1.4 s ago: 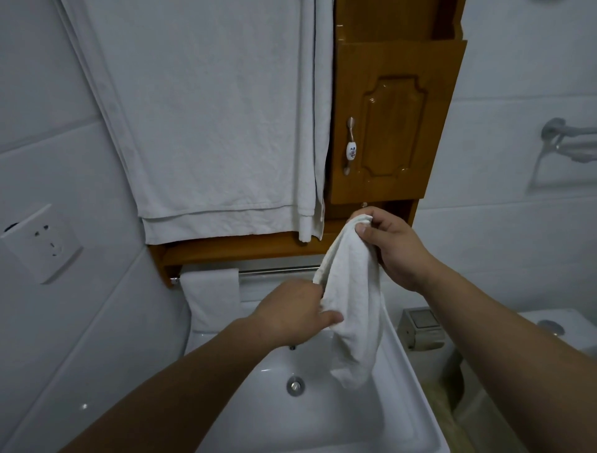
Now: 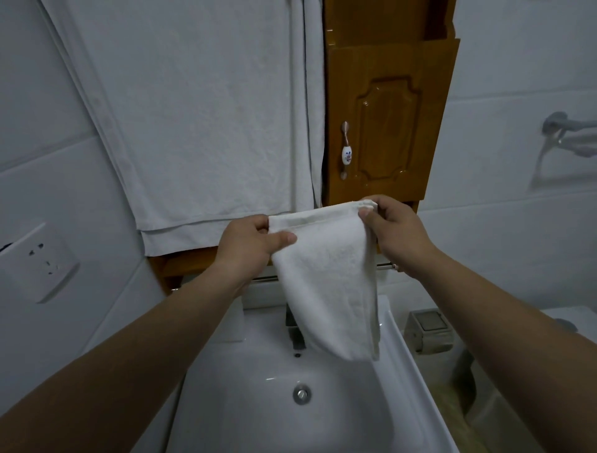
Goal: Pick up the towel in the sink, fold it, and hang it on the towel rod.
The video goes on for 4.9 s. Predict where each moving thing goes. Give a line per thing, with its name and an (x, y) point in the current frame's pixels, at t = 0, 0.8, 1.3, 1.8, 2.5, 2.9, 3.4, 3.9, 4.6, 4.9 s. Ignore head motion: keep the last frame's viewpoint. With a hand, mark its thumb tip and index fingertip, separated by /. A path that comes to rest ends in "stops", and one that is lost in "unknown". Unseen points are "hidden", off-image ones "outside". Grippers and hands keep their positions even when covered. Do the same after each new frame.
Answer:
small white hand towel: (331, 278) (336, 277) (324, 251) (339, 298) (362, 301) (357, 284) (358, 296) (348, 297) (355, 292) (355, 296)
left hand: (294, 236)/(290, 225) (300, 217)/(304, 218) (304, 221)/(304, 226) (315, 238)/(308, 243) (338, 274)/(336, 276) (338, 285)/(340, 270) (339, 276)/(330, 259) (312, 282)/(306, 279) (306, 276)/(303, 277) (303, 278)/(303, 278)
right hand: (364, 204)/(356, 200) (369, 186)/(360, 182) (372, 177)/(365, 175) (377, 221)/(373, 222) (386, 269)/(380, 265) (364, 281)/(361, 263) (349, 278)/(358, 265) (335, 285)/(343, 268) (348, 270)/(361, 271) (330, 264)/(343, 272)

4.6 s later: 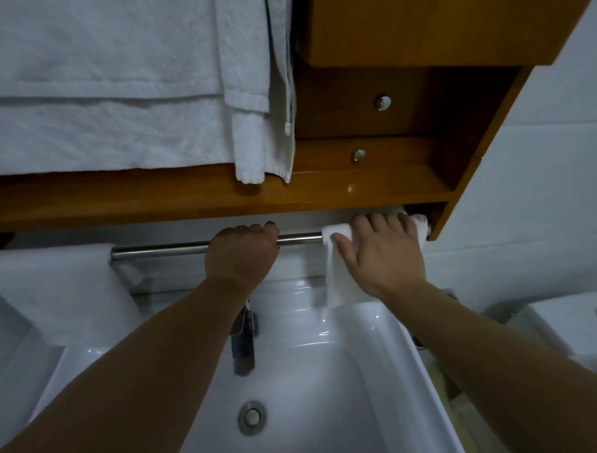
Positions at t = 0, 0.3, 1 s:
right hand: (340, 234)/(361, 236) (305, 223)/(330, 238) (340, 213)/(365, 239)

